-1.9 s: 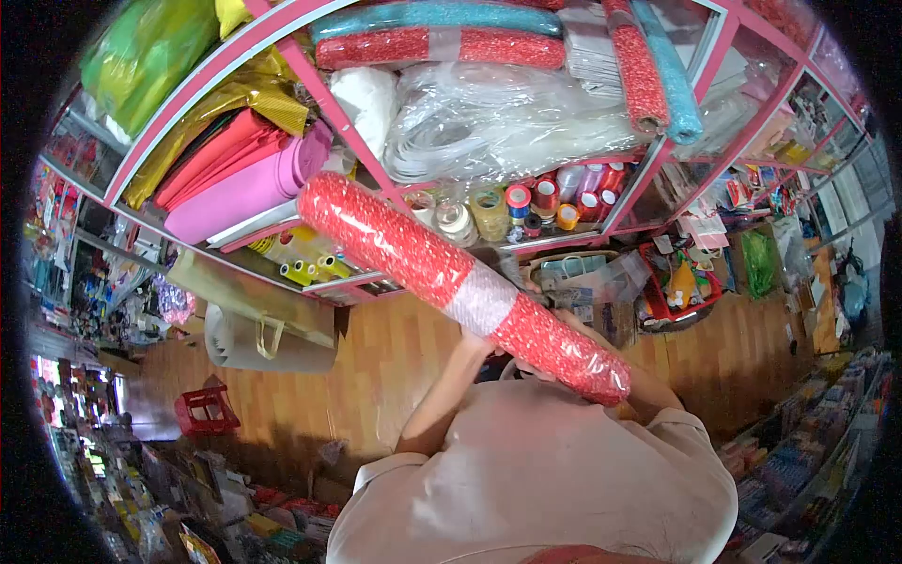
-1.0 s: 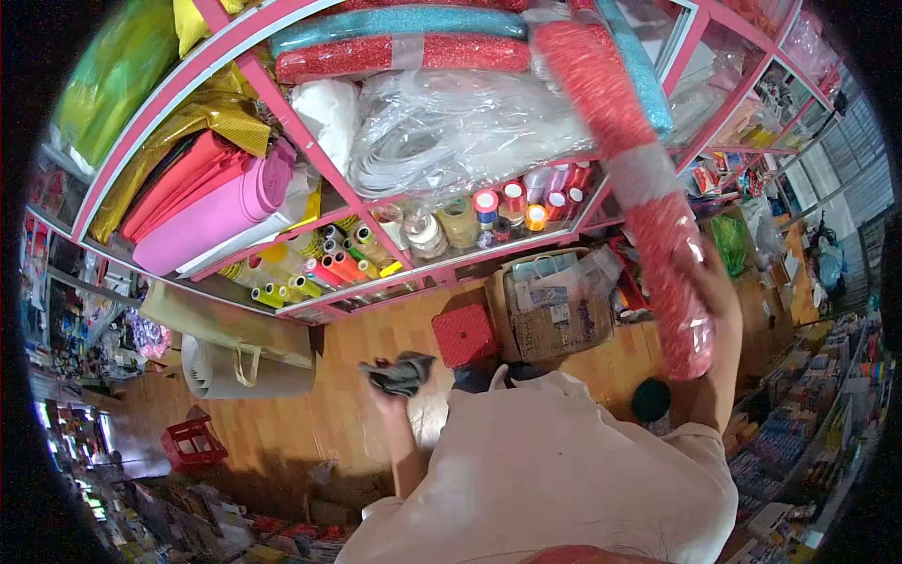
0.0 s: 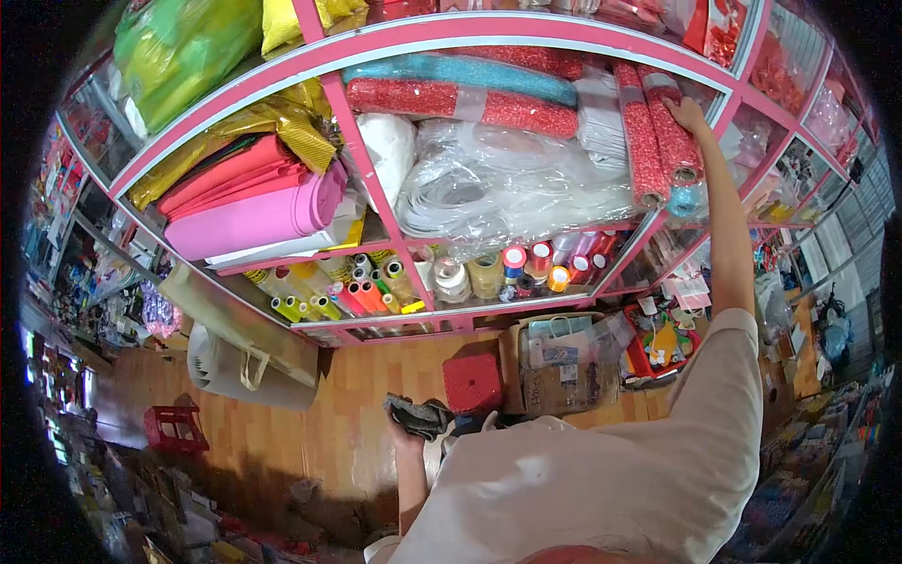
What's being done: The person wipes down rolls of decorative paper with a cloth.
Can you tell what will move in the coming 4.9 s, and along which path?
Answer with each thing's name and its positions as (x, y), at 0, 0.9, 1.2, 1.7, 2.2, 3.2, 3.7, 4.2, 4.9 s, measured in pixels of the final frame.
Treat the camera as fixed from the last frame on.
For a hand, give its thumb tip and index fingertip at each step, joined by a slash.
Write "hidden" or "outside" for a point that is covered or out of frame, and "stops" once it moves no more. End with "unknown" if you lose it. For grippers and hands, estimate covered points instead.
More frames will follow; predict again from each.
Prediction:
red glitter paper roll with white label: (469, 103) (469, 103) (467, 104) (470, 97) (486, 89) (488, 80) (485, 77) (483, 78) (463, 90)
gray wiping cloth: (419, 415) (422, 390) (399, 406) (396, 422) (418, 410) (407, 428) (415, 401) (413, 399) (399, 393)
left hand: (386, 405)/(398, 397) (389, 378)/(401, 369) (368, 406)/(377, 392) (358, 444)/(366, 418) (394, 421)/(396, 411) (386, 438)/(387, 425) (389, 410)/(393, 398) (388, 405)/(394, 392) (374, 404)/(382, 392)
right hand: (658, 96)/(679, 107) (499, 160)/(495, 103) (472, 116)/(475, 77) (473, 115)/(477, 73) (484, 109)/(494, 66) (486, 95)/(497, 57) (475, 91)/(479, 60) (483, 81)/(493, 60) (460, 108)/(466, 65)

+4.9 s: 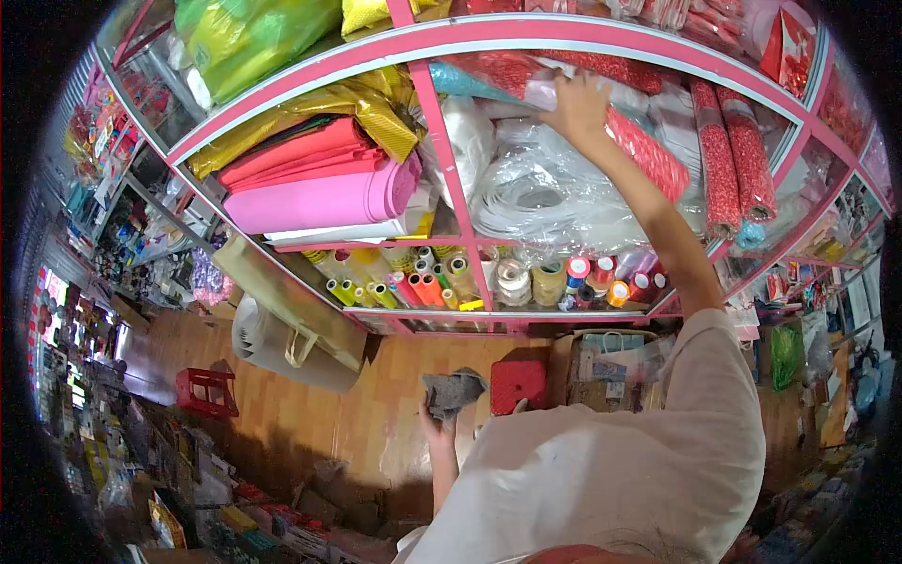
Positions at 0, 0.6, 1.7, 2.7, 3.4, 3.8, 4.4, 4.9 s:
red glitter paper roll with white label: (552, 93) (615, 332) (647, 383) (606, 374) (603, 362) (596, 377) (656, 296) (660, 316)
gray wiping cloth: (451, 391) (574, 304) (557, 347) (542, 276) (560, 234) (523, 276) (594, 353) (601, 350)
left hand: (424, 399)/(434, 387) (592, 327)/(592, 297) (574, 349)/(568, 346) (533, 262)/(558, 246) (581, 254)/(554, 210) (552, 303)/(557, 279) (597, 372)/(606, 355) (607, 381)/(613, 356)
right hand: (548, 112)/(557, 69) (634, 326)/(632, 304) (658, 390)/(652, 362) (591, 392)/(624, 350) (589, 383)/(613, 336) (593, 403)/(604, 356) (659, 297)/(663, 266) (647, 330)/(673, 284)

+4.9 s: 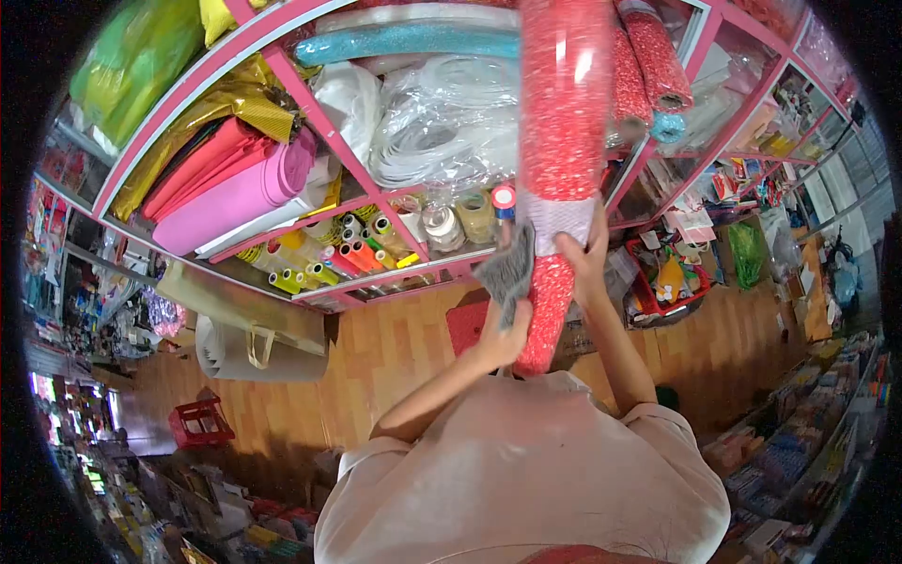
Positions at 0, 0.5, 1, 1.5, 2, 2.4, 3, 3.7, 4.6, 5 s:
red glitter paper roll with white label: (555, 221) (558, 253) (591, 225) (594, 246) (607, 235) (634, 236) (624, 250) (563, 266) (566, 269) (602, 271)
gray wiping cloth: (507, 272) (506, 221) (523, 284) (545, 210) (532, 231) (513, 233) (527, 257) (500, 250) (530, 258) (471, 265)
left hand: (521, 303)/(525, 276) (511, 241)/(517, 228) (566, 331)/(554, 262) (572, 245)/(564, 219) (563, 261)/(556, 229) (515, 239)/(518, 249) (527, 254)/(534, 249) (540, 293)/(532, 247) (573, 292)/(564, 262) (459, 282)/(448, 263)
right hand: (545, 240)/(571, 187) (553, 265)/(597, 213) (630, 235)/(621, 205) (566, 275)/(592, 236) (575, 265)/(610, 234) (668, 245)/(669, 222) (665, 257)/(655, 229) (603, 290)/(599, 256) (595, 282)/(592, 264) (637, 270)/(615, 259)

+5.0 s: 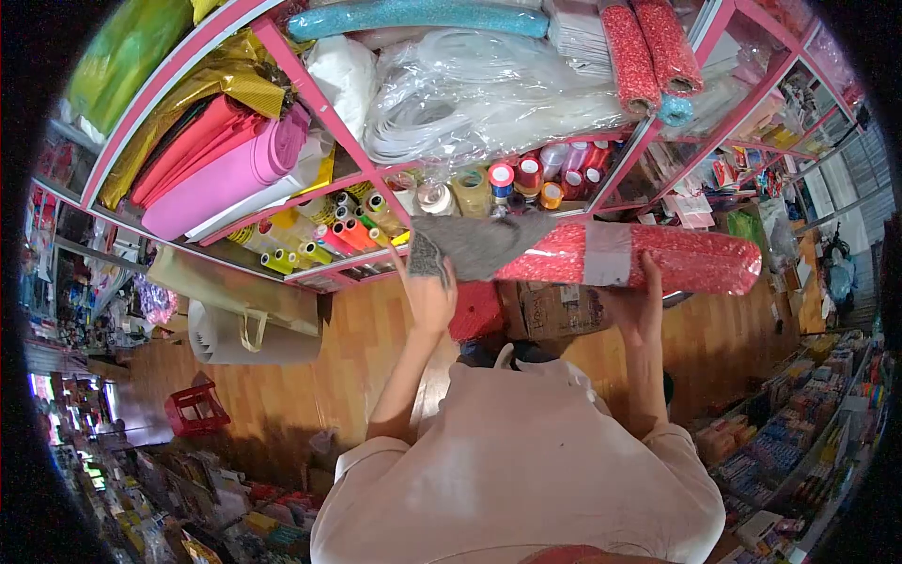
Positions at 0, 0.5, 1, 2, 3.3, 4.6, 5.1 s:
red glitter paper roll with white label: (607, 254) (560, 255) (552, 262) (512, 66) (399, 72) (405, 80) (404, 81)
gray wiping cloth: (471, 244) (498, 269) (549, 289) (416, 357) (429, 361) (426, 350) (407, 322)
left hand: (458, 262)/(447, 242) (457, 276)/(474, 236) (532, 274)/(563, 245) (403, 360)/(407, 338) (416, 377)/(415, 352) (420, 359)/(423, 337) (401, 336)/(385, 313)
right hand: (644, 255)/(620, 241) (599, 260)/(582, 248) (576, 271)/(565, 253) (478, 81)/(479, 34) (397, 93)/(366, 51) (431, 76)/(409, 57) (411, 37)/outside

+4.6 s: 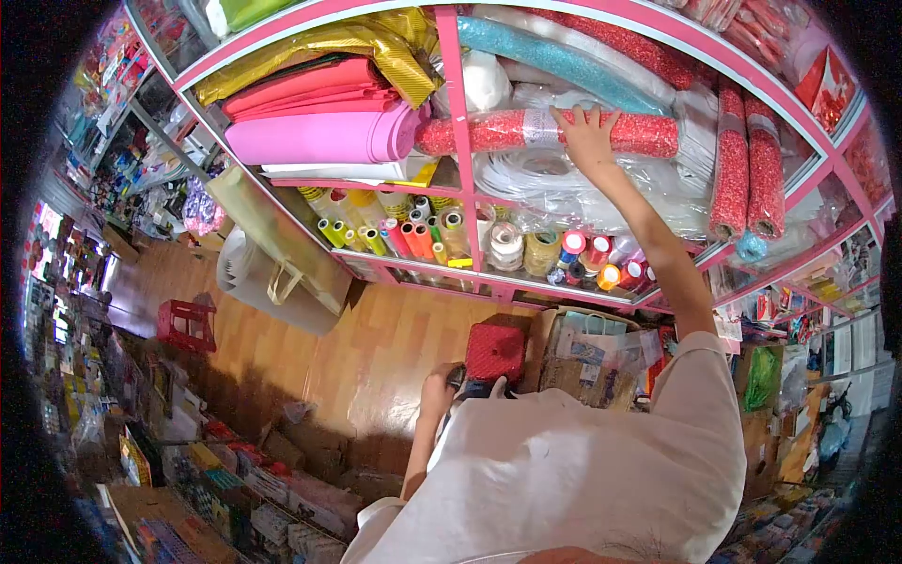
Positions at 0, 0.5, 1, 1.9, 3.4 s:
light blue glitter paper roll: (568, 62) (568, 62) (573, 64) (662, 104) (607, 334)
gray wiping cloth: (458, 378) (450, 346) (394, 356) (448, 320) (459, 373)
left hand: (449, 384)/(460, 366) (440, 356)/(435, 330) (376, 363)/(383, 349) (419, 321)/(432, 307) (470, 321)/(472, 328)
right hand: (567, 135)/(555, 109) (562, 90)/(576, 50) (581, 85)/(585, 57) (638, 118)/(642, 74) (646, 344)/(644, 317)

